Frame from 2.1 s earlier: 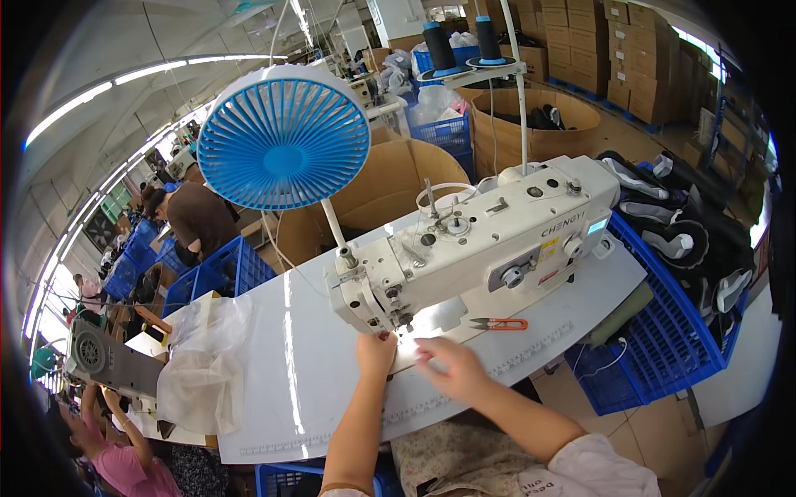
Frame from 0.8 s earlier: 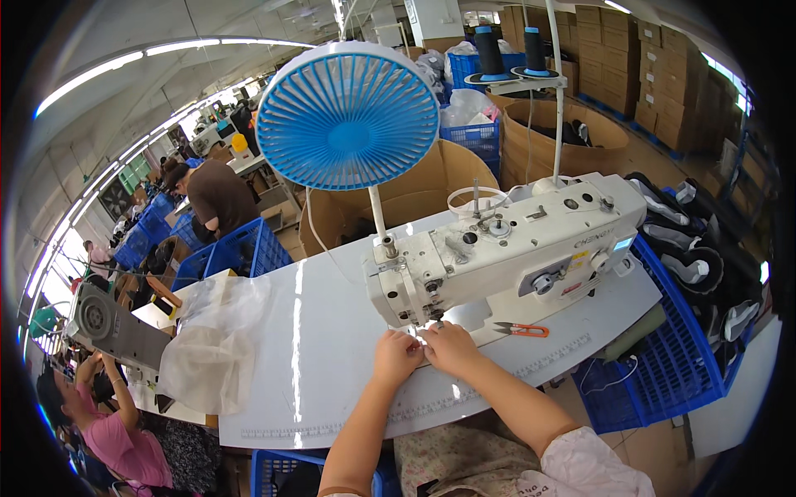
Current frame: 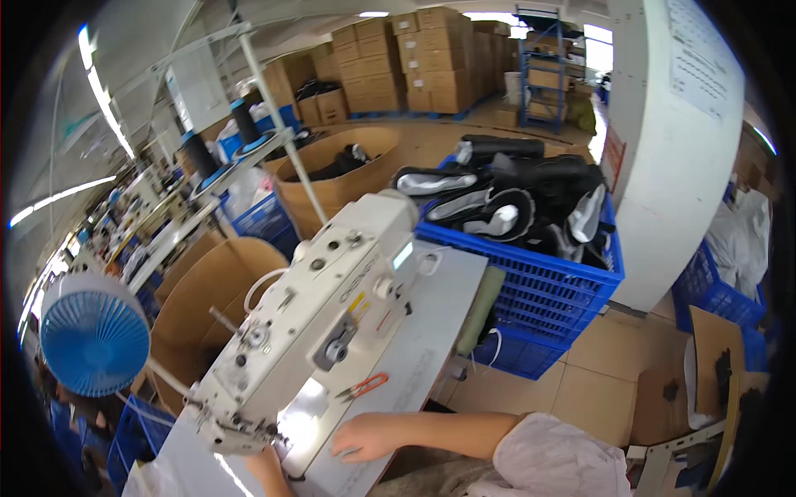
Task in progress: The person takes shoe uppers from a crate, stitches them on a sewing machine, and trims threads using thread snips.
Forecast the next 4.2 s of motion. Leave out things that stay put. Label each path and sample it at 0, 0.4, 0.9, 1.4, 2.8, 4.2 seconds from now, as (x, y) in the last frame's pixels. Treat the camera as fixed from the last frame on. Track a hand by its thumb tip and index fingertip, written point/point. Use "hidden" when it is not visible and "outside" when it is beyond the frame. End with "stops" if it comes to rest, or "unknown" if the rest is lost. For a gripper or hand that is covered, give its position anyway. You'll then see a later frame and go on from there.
black shoe upper with grey lining: (500, 149) (500, 149) (500, 149) (508, 149) (537, 123) outside
left hand: (263, 433)/(250, 428) (265, 436)/(250, 431) (261, 435)/(251, 438) (249, 420)/(243, 426) (265, 438)/(260, 439) outside/(388, 478)
right hand: (346, 452)/(342, 446) (523, 211)/(534, 194) (487, 168)/(502, 156) (462, 148)/(468, 139) (559, 63)/(564, 63) outside/(434, 485)

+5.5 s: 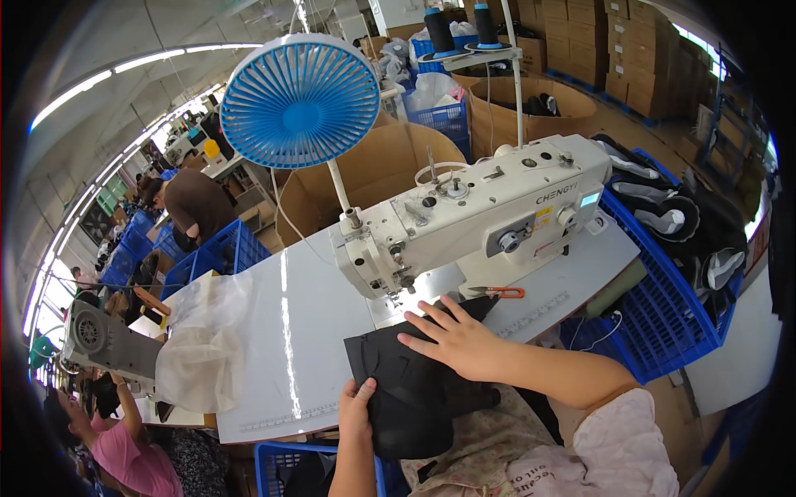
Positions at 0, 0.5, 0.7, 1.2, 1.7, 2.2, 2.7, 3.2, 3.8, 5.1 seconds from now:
left hand: (374, 380)/(373, 375) (375, 377)/(361, 371) (380, 369)/(347, 354) (427, 377)/(399, 347) (427, 376)/(401, 342) (427, 379)/(397, 353) (425, 380)/(400, 341) (425, 377)/(400, 349) (426, 377)/(398, 353) (418, 353)/(396, 330)
right hand: (445, 352)/(404, 337) (445, 355)/(426, 348) (441, 353)/(419, 343) (442, 352)/(423, 341) (444, 350)/(428, 337) (441, 351)/(430, 339) (445, 355)/(429, 341) (448, 350)/(431, 335) (416, 332)/(425, 320) (408, 318)/(398, 289)

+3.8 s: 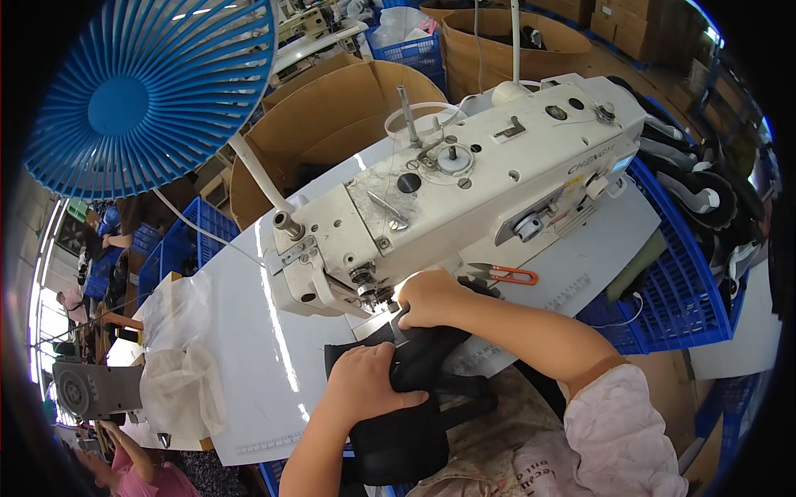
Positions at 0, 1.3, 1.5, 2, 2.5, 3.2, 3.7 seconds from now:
left hand: (423, 397)/(386, 366) (410, 372)/(380, 336) (406, 372)/(379, 329) (407, 360)/(370, 325) (416, 358)/(373, 319) stops
right hand: (405, 328)/(413, 310) (393, 309)/(377, 272) (391, 307)/(371, 272) unknown

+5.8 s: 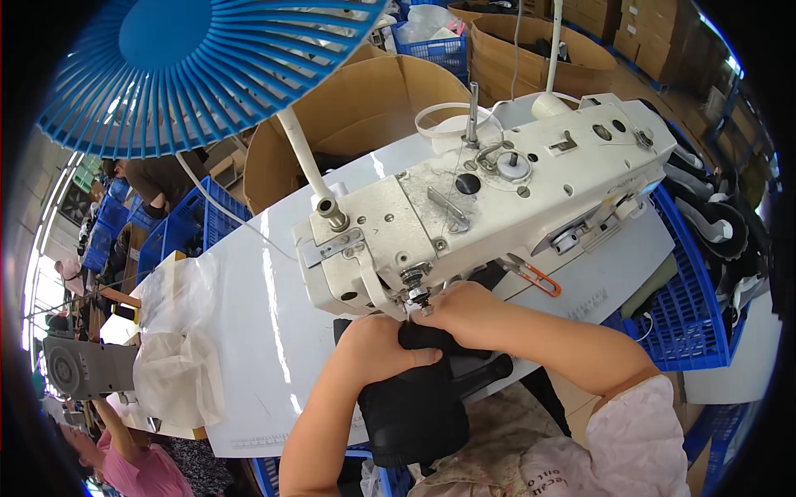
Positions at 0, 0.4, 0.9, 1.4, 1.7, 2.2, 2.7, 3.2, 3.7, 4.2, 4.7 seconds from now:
orange thread snips: (532, 275) (532, 275) (532, 275) (532, 275) (532, 275) (532, 275) (532, 275) (532, 275) (532, 275) (525, 267) (490, 384)
black shoe upper with grey lining: (417, 379) (418, 372) (417, 374) (414, 363) (412, 358) (411, 358) (411, 357) (419, 359) (406, 406) (434, 434) (450, 456)
left hand: (440, 357)/(413, 313) (428, 383)/(381, 335) (427, 376)/(382, 332) (422, 365)/(380, 320) (422, 361)/(379, 320) (420, 361)/(379, 317) (420, 361)/(378, 317) (406, 356)/(374, 321) (364, 424)/(357, 403) (368, 472)/(370, 436) (370, 495)/(375, 454)
right hand: (445, 328)/(421, 317) (450, 323)/(424, 320) (449, 313)/(426, 315) (448, 302)/(436, 298) (438, 296)/(423, 282) (437, 297)/(419, 281) (438, 300)/(422, 285) (444, 305)/(433, 298) (444, 395)/(419, 379) (524, 279)/(527, 265) (494, 394)/(489, 384)

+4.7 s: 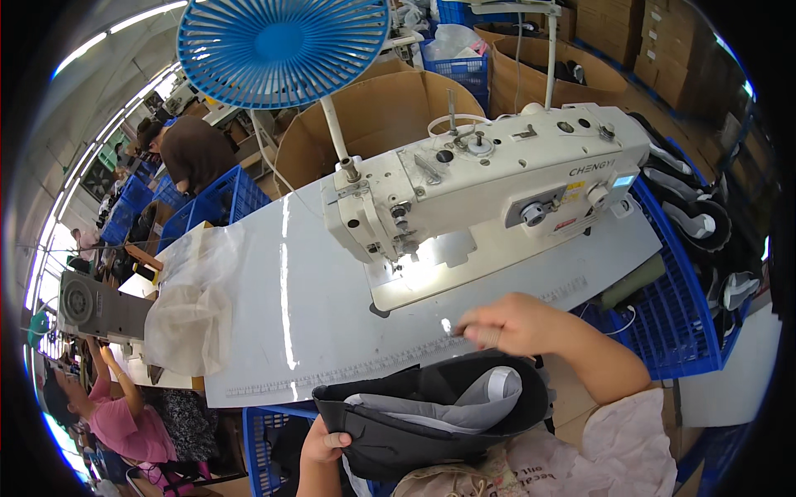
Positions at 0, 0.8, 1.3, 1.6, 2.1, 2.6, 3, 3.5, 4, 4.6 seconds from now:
orange thread snips: (466, 329) (440, 378) (499, 276) (500, 279) (502, 262) (499, 263) (499, 264) (499, 264) (494, 263) (525, 260)
black shoe upper with grey lining: (429, 414) (430, 428) (243, 372) (281, 209) hidden hidden hidden hidden hidden hidden
left hand: (347, 439)/(360, 405) (350, 449)/(365, 406) (196, 384)/(212, 366) (244, 215)/(257, 210) (349, 236)/(346, 234) (394, 271)/(388, 258) (388, 272)/(381, 262) (399, 282)/(388, 289) (376, 256)/(366, 248) (431, 333)/(431, 327)
right hand: (469, 339)/(467, 334) (451, 387)/(445, 372) (492, 285)/(495, 268) (493, 286)/(497, 267) (498, 274)/(503, 251) (493, 273)/(496, 250) (492, 273)/(496, 252) (492, 273)/(496, 255) (491, 272)/(492, 258) (647, 232)/(650, 225)

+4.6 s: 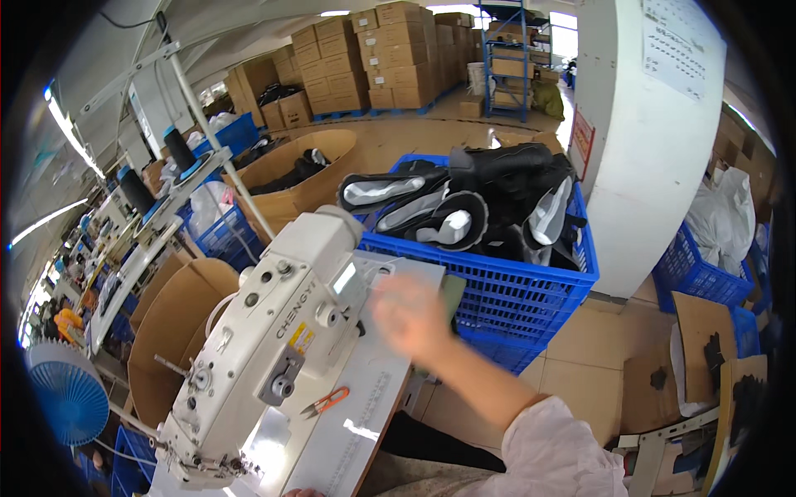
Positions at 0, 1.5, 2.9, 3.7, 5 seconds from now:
black shoe upper with grey lining: (501, 164) (360, 473) outside outside outside
left hand: (316, 496)/(313, 492) outside outside outside outside/(279, 496)
right hand: (383, 311)/(380, 305) (402, 427)/(378, 396) outside outside/(337, 492) (302, 484)/(285, 481)

